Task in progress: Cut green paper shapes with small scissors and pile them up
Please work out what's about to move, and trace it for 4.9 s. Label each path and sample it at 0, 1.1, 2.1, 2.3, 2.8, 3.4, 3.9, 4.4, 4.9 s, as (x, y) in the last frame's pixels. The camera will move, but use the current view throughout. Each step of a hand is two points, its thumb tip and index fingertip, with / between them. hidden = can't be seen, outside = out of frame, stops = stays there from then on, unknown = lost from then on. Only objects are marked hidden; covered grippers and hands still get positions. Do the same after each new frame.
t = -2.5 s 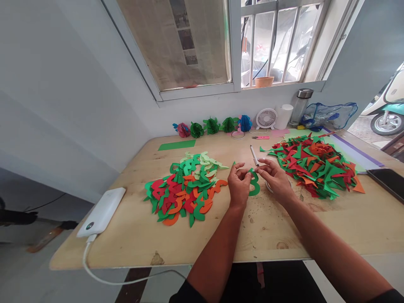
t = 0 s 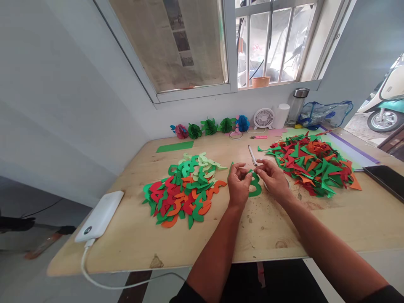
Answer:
green curved paper cutout: (255, 183) (255, 185) (256, 185) (256, 185) (255, 185) (254, 184) (258, 179) (258, 177) (258, 175)
left hand: (253, 173)/(246, 166) (253, 172)/(245, 165) (254, 175)/(247, 165) (254, 175)/(247, 165) (253, 175)/(247, 165) (250, 170)/(246, 165) (260, 177)/(252, 167) (260, 179)/(254, 168) (263, 180)/(256, 169)
right hand: (257, 170)/(256, 162) (256, 171)/(255, 163) (256, 172)/(255, 163) (256, 172)/(255, 163) (255, 171)/(255, 163) (255, 172)/(255, 163) (261, 167)/(263, 159) (263, 164)/(265, 157) (266, 163)/(268, 156)

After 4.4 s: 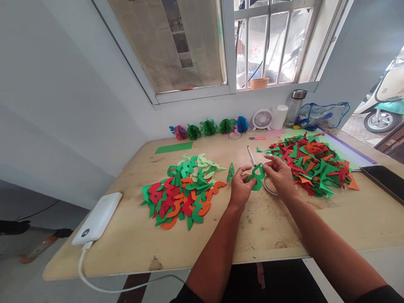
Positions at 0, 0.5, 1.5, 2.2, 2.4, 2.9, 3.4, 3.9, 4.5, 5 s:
green curved paper cutout: (257, 178) (258, 175) (251, 168) (248, 167) (249, 167) (251, 169) stops
left hand: (259, 179)/(254, 168) (262, 180)/(255, 170) (254, 174)/(244, 167) (251, 171)/(242, 166) (251, 172)/(243, 166) (250, 176)/(245, 166) (251, 177)/(245, 165) (250, 179)/(245, 166) (250, 179)/(246, 166) (253, 177)/(247, 167)
right hand: (262, 165)/(264, 158) (265, 164)/(267, 157) (266, 163)/(264, 160) (252, 175)/(252, 177) (252, 174)/(253, 178) (254, 175)/(257, 181) (255, 175)/(258, 181) (255, 176)/(257, 180) (255, 175)/(257, 180) (254, 175)/(256, 176)

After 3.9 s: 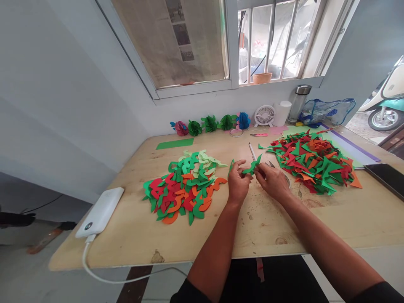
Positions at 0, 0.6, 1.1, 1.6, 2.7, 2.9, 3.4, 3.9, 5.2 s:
green curved paper cutout: (253, 167) (253, 167) (254, 166) (251, 164) (253, 166) (251, 169) (255, 172) (259, 175) (256, 178)
left hand: (251, 175)/(247, 162) (252, 175)/(248, 162) (255, 173)/(248, 164) (254, 169)/(244, 163) (248, 166)/(243, 162) (253, 169)/(245, 162) (256, 173)/(249, 163) stops
right hand: (257, 173)/(258, 177) (257, 172)/(259, 177) (256, 171)/(257, 173) (257, 168)/(259, 172) (258, 170)/(259, 167) (256, 173)/(256, 168) (259, 165)/(262, 157) (262, 165)/(264, 154) (258, 168)/(260, 159)

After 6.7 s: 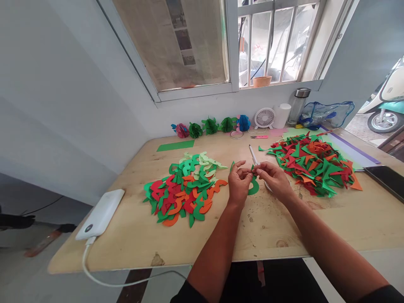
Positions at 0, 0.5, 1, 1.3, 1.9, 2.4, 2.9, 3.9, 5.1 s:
right hand: (256, 171)/(255, 170) (255, 171)/(254, 175) (253, 174)/(255, 180) (253, 172)/(256, 179) (255, 171)/(258, 179) (256, 171)/(262, 180) (256, 171)/(261, 177) (256, 174)/(262, 181) (257, 172)/(264, 179)

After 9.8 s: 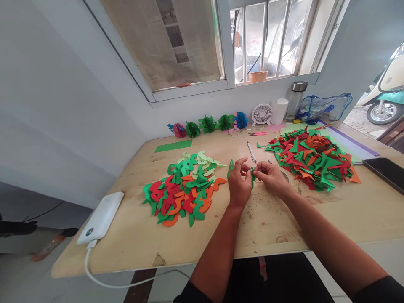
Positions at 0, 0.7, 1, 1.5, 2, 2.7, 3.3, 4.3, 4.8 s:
left hand: (249, 173)/(248, 159) (250, 171)/(246, 159) (250, 171)/(245, 160) (250, 170)/(245, 160) (251, 171)/(246, 160) (253, 171)/(247, 161) (253, 171)/(246, 161) (257, 174)/(251, 163) (255, 175)/(252, 165)
right hand: (253, 173)/(255, 174) (252, 173)/(255, 175) (252, 173)/(254, 175) (252, 173)/(254, 175) (253, 171)/(255, 172) (254, 169)/(257, 172) (255, 169)/(257, 172) (256, 166)/(261, 170) (259, 164)/(263, 166)

